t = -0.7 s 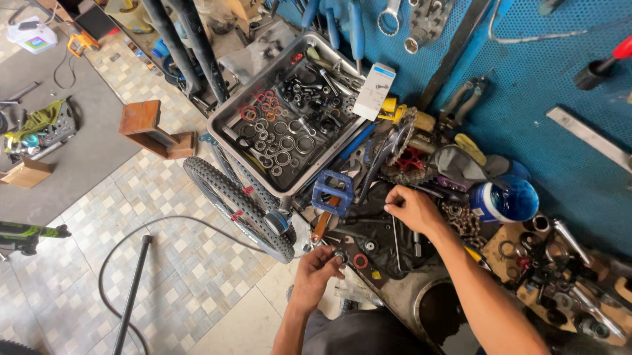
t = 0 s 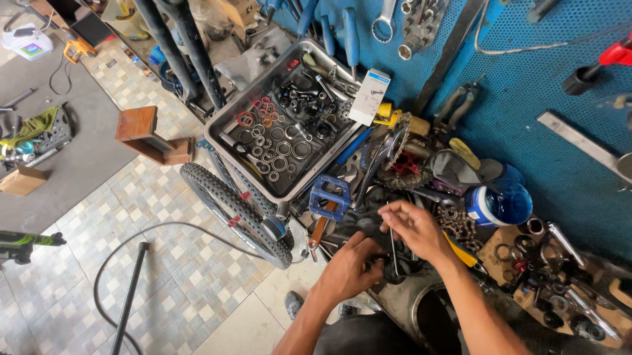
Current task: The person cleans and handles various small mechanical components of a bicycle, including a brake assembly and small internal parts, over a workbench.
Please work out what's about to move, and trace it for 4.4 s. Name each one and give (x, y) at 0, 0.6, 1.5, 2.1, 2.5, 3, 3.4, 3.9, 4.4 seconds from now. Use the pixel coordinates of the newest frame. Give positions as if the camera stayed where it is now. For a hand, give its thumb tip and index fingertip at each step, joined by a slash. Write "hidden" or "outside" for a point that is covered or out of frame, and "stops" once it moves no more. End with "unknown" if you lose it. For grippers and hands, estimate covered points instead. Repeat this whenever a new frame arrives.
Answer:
black brake assembly piece: (387, 264) (377, 267) (350, 262) (347, 262) (345, 264) (354, 258) (366, 244) hidden hidden
small round black and metal part: hidden hidden (325, 275) (326, 273) (323, 278) (344, 261) (338, 226) (347, 242) (345, 251)
left hand: (377, 267)/(376, 254) (367, 277)/(365, 265) (317, 273)/(326, 279) (318, 271)/(328, 274) (315, 275)/(324, 279) (338, 259)/(343, 259) (339, 229)/(337, 226) (343, 247)/(342, 239) (338, 264)/(334, 249)
right hand: (384, 222)/(380, 217) (389, 258)/(391, 252) (368, 250)/(370, 247) (360, 249)/(366, 245) (357, 254)/(361, 253) (374, 239)/(368, 233) (375, 239)/(374, 231) (357, 248)/(359, 241) (362, 261)/(367, 251)

